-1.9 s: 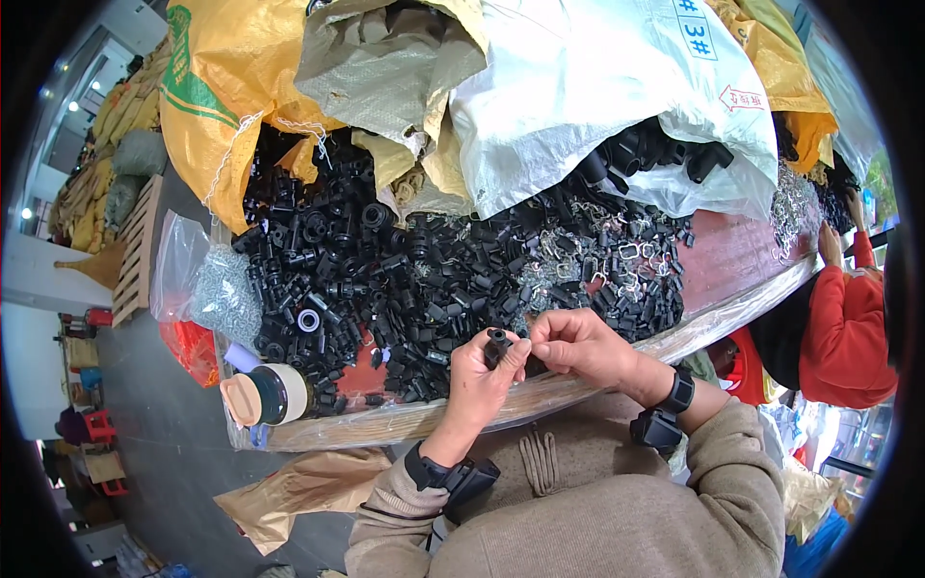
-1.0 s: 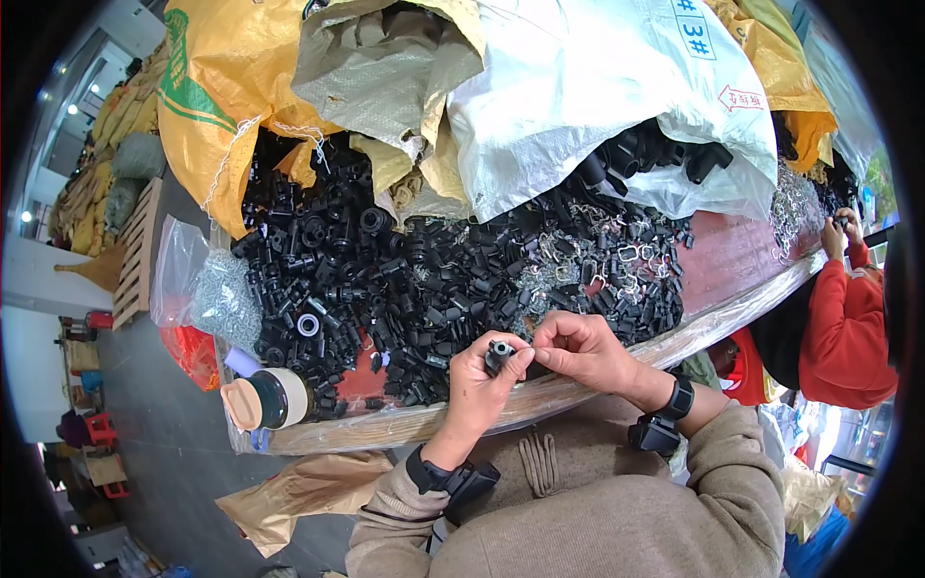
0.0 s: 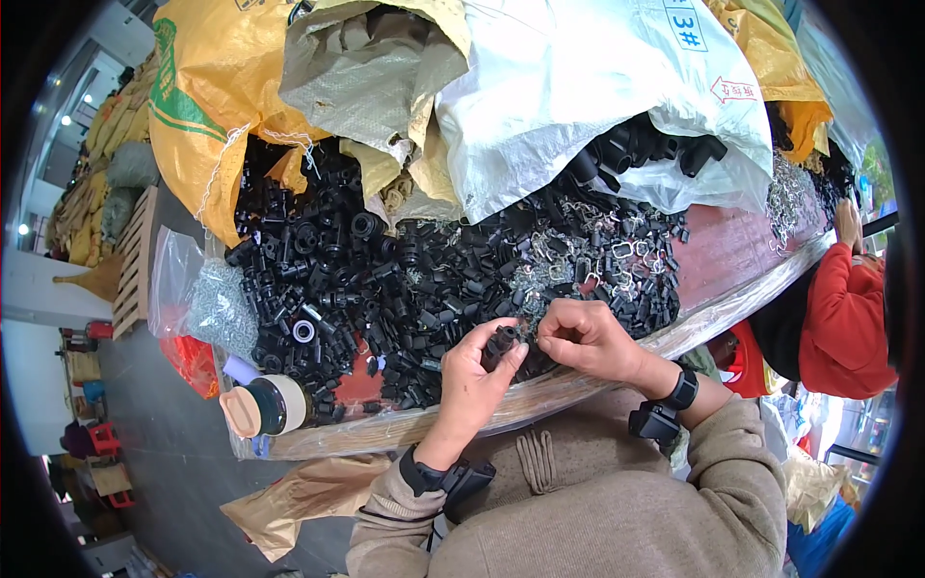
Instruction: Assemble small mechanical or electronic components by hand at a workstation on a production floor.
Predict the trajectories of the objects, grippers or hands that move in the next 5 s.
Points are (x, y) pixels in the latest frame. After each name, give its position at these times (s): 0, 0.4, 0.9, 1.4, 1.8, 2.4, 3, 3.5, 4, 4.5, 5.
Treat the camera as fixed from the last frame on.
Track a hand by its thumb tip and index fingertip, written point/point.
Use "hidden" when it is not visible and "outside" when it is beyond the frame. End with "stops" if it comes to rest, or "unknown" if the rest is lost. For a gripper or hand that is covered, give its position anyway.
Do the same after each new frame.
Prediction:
black plastic inner core: (500, 345) (511, 365) (511, 355) (525, 352) (540, 354) (542, 347) (540, 353) (539, 331) (544, 329) (535, 327) (552, 340)
silver metal clip: hidden hidden hidden hidden hidden hidden hidden (596, 282) (563, 330) (553, 333) hidden
left hand: (523, 345)/(517, 341) (537, 357)/(528, 356) (537, 347)/(532, 346) (526, 345)/(540, 336) (518, 361)/(535, 342) (541, 378)/(555, 361) (529, 368)/(543, 356) (530, 346)/(545, 330) (530, 342)/(548, 324) (525, 343)/(542, 325) (534, 357)/(549, 340)
right hand: (545, 342)/(549, 339) (543, 359)/(543, 368) (549, 351)/(551, 358) (551, 353)/(557, 348) (552, 377)/(554, 368) (557, 384)/(560, 376) (618, 261)/(624, 256) (608, 276)/(606, 292) (569, 325)/(572, 343) (565, 341)/(575, 334) (573, 361)/(579, 352)

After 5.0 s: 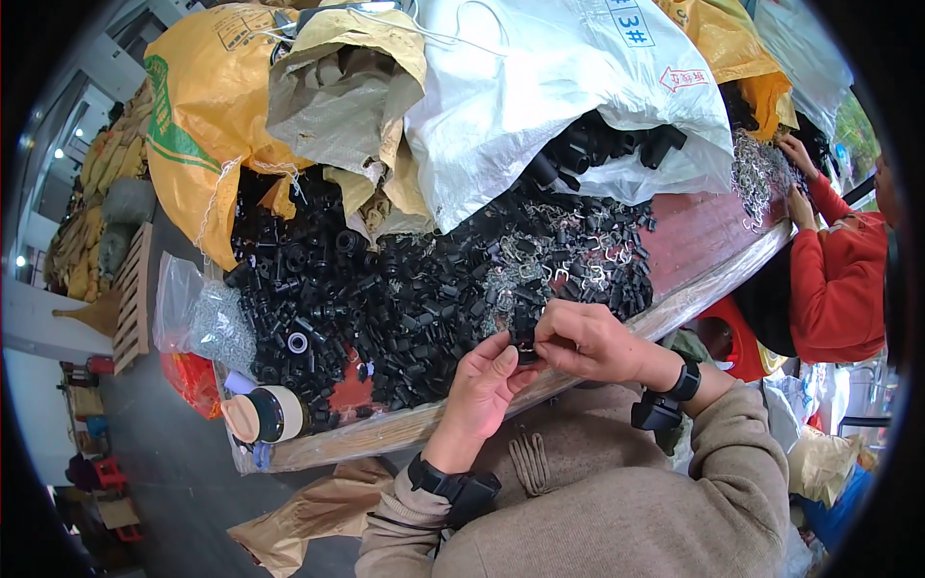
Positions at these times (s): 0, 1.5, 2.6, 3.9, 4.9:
black plastic inner core: (523, 332) (469, 348) (430, 342) (490, 348) (517, 360)
small brass plate: hidden hidden hidden (499, 343) (520, 358)
left hand: (508, 349)/(521, 334) (465, 372)/(471, 354) (429, 363)/(438, 345) (479, 364)/(489, 348) (499, 358)/(517, 355)
right hand: (544, 349)/(548, 339) (501, 275)/(502, 262) (449, 283)/(450, 279) (507, 339)/(512, 333) (524, 349)/(528, 329)

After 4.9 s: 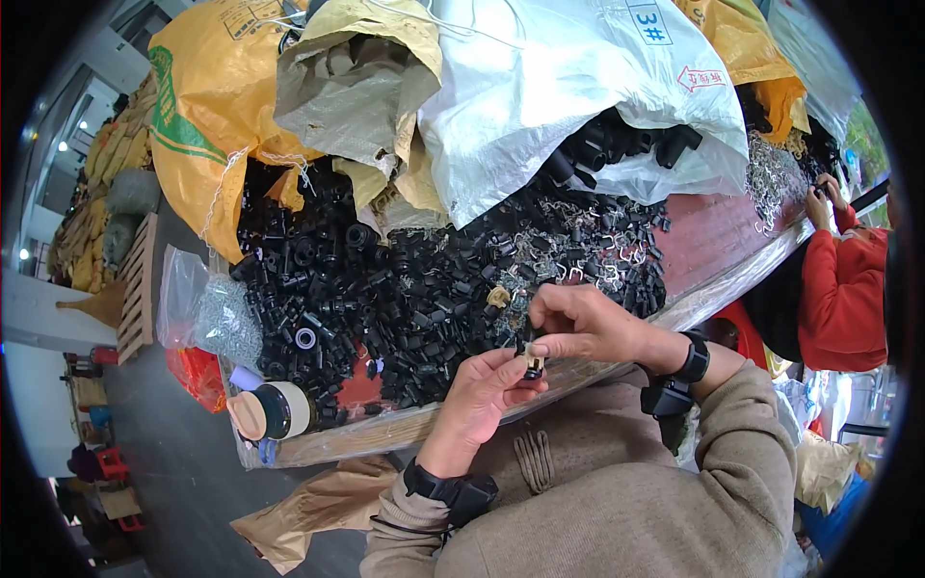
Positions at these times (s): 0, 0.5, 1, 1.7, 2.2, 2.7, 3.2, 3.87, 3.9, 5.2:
black plastic inner core: (530, 360) (516, 347) (524, 337) (539, 349) (534, 340) (532, 340) (534, 349) (518, 361) (519, 361) (523, 347)
black plastic outer sleeve: hidden hidden hidden hidden hidden (579, 309) (583, 331) (552, 360) stops
small brass plate: (533, 358) (515, 356) (524, 349) (525, 347) (526, 346) (518, 350) (515, 353) (518, 358) (518, 359) hidden
small black plastic button: hidden hidden (560, 322) (542, 344) (538, 346) hidden hidden hidden hidden hidden
left hand: (513, 359)/(530, 355) (502, 361)/(523, 346) (511, 356)/(523, 335) (531, 355)/(550, 344) (522, 348)/(535, 337) (510, 353)/(517, 331) (517, 361)/(520, 338) (520, 360)/(522, 343) (520, 361)/(523, 343) (541, 372)/(511, 315)
right hand: (539, 349)/(542, 329) (583, 258)/(579, 249) (568, 332)/(569, 319) (549, 361)/(547, 339) (559, 166)/(564, 145) (594, 301)/(579, 285) (591, 319)/(573, 317) (565, 343)/(550, 339) (564, 342)/(549, 340) (581, 395)/(514, 324)

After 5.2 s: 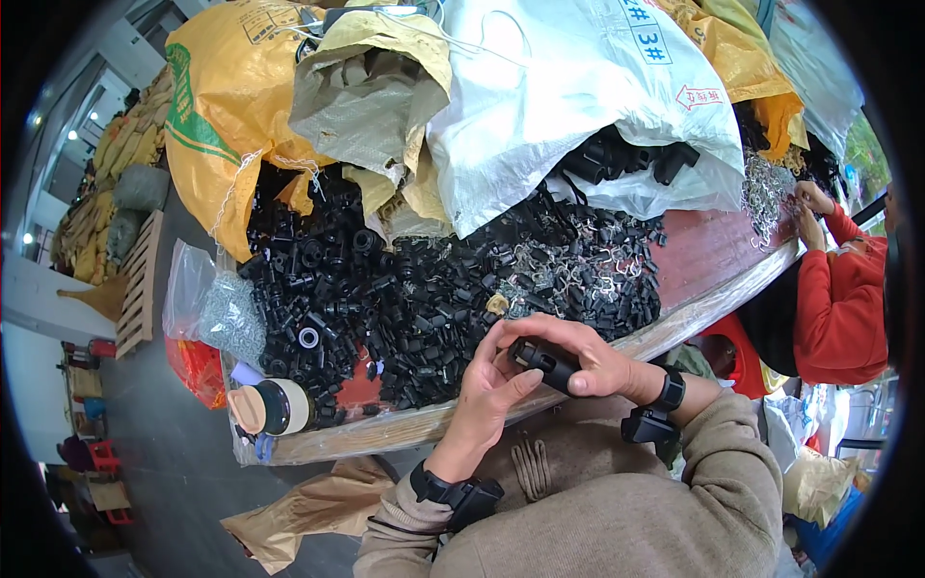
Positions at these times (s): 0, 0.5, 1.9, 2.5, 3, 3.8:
black plastic inner core: hidden hidden hidden (386, 339) (457, 379) (508, 358)
left hand: (537, 376)/(509, 322) (541, 364)/(526, 329) (364, 306)/(354, 290) (359, 315)/(375, 303) (467, 384)/(463, 345) (534, 356)/(528, 350)
right hand: (575, 396)/(512, 329) (577, 331)/(525, 324) (570, 324)/(572, 316) (572, 313)/(573, 309) (566, 309)/(572, 320) (542, 343)/(542, 356)

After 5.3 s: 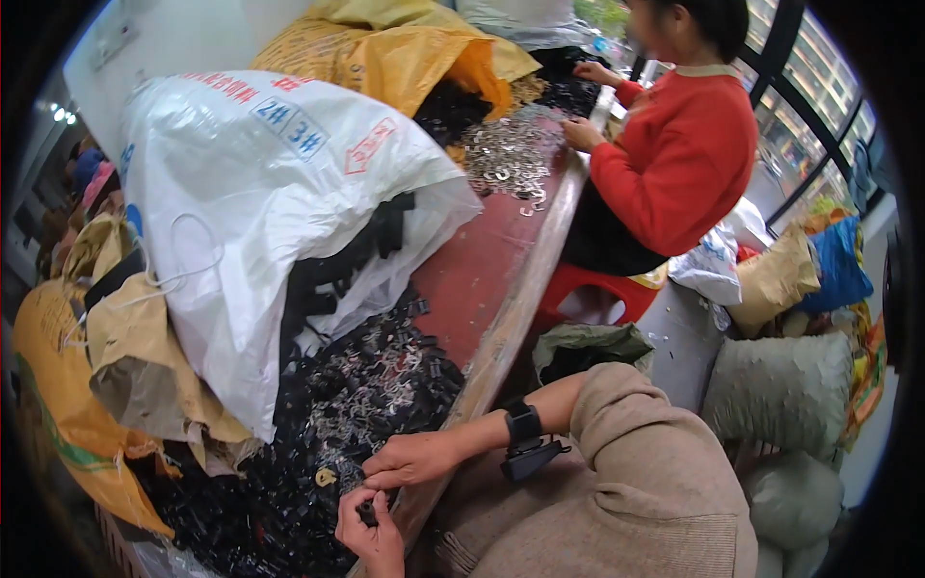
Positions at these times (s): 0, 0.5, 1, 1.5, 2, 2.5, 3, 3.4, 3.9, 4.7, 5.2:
black plastic inner core: (367, 512) (374, 513) (363, 517) (351, 496) (360, 499) (365, 498) (395, 486) (405, 493) (374, 503) (376, 502) (366, 494)
silver metal clip: hidden hidden hidden hidden hidden hidden hidden hidden (397, 480) (388, 477) (378, 456)
left hand: (379, 490)/(372, 493) (395, 495)/(372, 485) (382, 496)/(346, 477) (358, 485)/(340, 461) (367, 493)/(354, 472) (355, 495)/(350, 471) (376, 488)/(385, 464) (391, 497)/(406, 480) (396, 494)/(386, 484) (387, 480)/(381, 482) (379, 472)/(380, 470)
right hand: (372, 487)/(389, 479) (371, 483)/(404, 493) (374, 490)/(399, 493) (360, 472)/(370, 464) (389, 498)/(395, 492) (384, 490)/(385, 484) (415, 484)/(409, 477) (415, 494)/(410, 493) (399, 477)/(405, 478) (389, 475)/(399, 476) (386, 465)/(394, 464)

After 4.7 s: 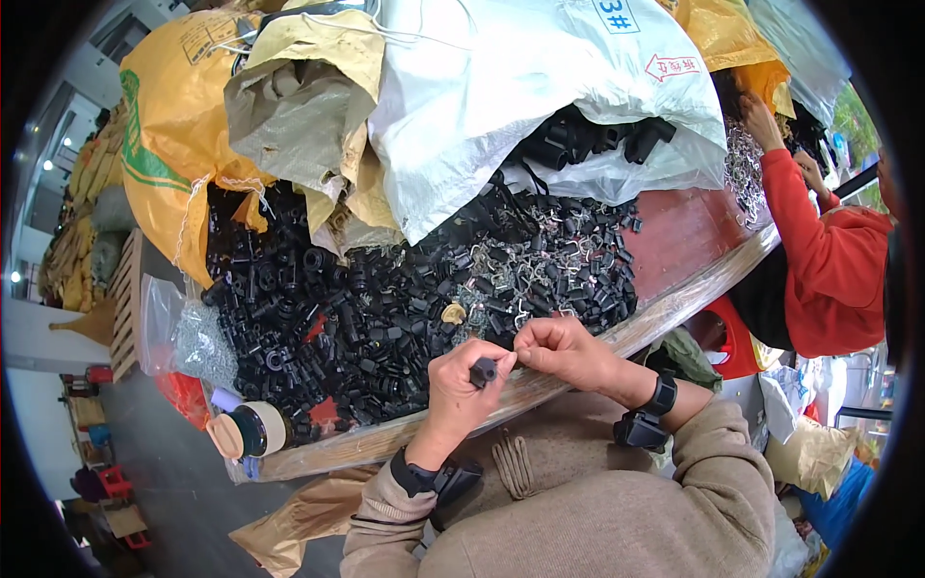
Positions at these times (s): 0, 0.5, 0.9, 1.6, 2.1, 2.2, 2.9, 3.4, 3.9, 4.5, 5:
black plastic inner core: (483, 371) (478, 358) (469, 351) (477, 351) (477, 354) (481, 360) (480, 346) (497, 364) (473, 343) (491, 366) (486, 364)
silver metal clip: (515, 354) (518, 328) (517, 328) (515, 332) (515, 336) (516, 341) (520, 340) (519, 337) (523, 322) (518, 336) (519, 355)
left hand: (511, 357)/(502, 355) (510, 343)/(508, 342) (504, 342)/(500, 340) (510, 339)/(508, 340) (511, 341)/(508, 348) (513, 343)/(507, 348) (511, 337)/(512, 348) (521, 344)/(512, 339) (506, 336)/(501, 338) (519, 351)/(509, 347) (514, 358)/(507, 348)
right hand: (519, 353)/(523, 360) (522, 342)/(526, 345) (521, 340)/(525, 342) (520, 339)/(524, 339) (521, 339)/(525, 344) (522, 339)/(524, 353) (524, 343)/(532, 338) (525, 331)/(528, 353) (533, 327)/(536, 324) (524, 336)/(525, 354) (526, 351)/(528, 362)

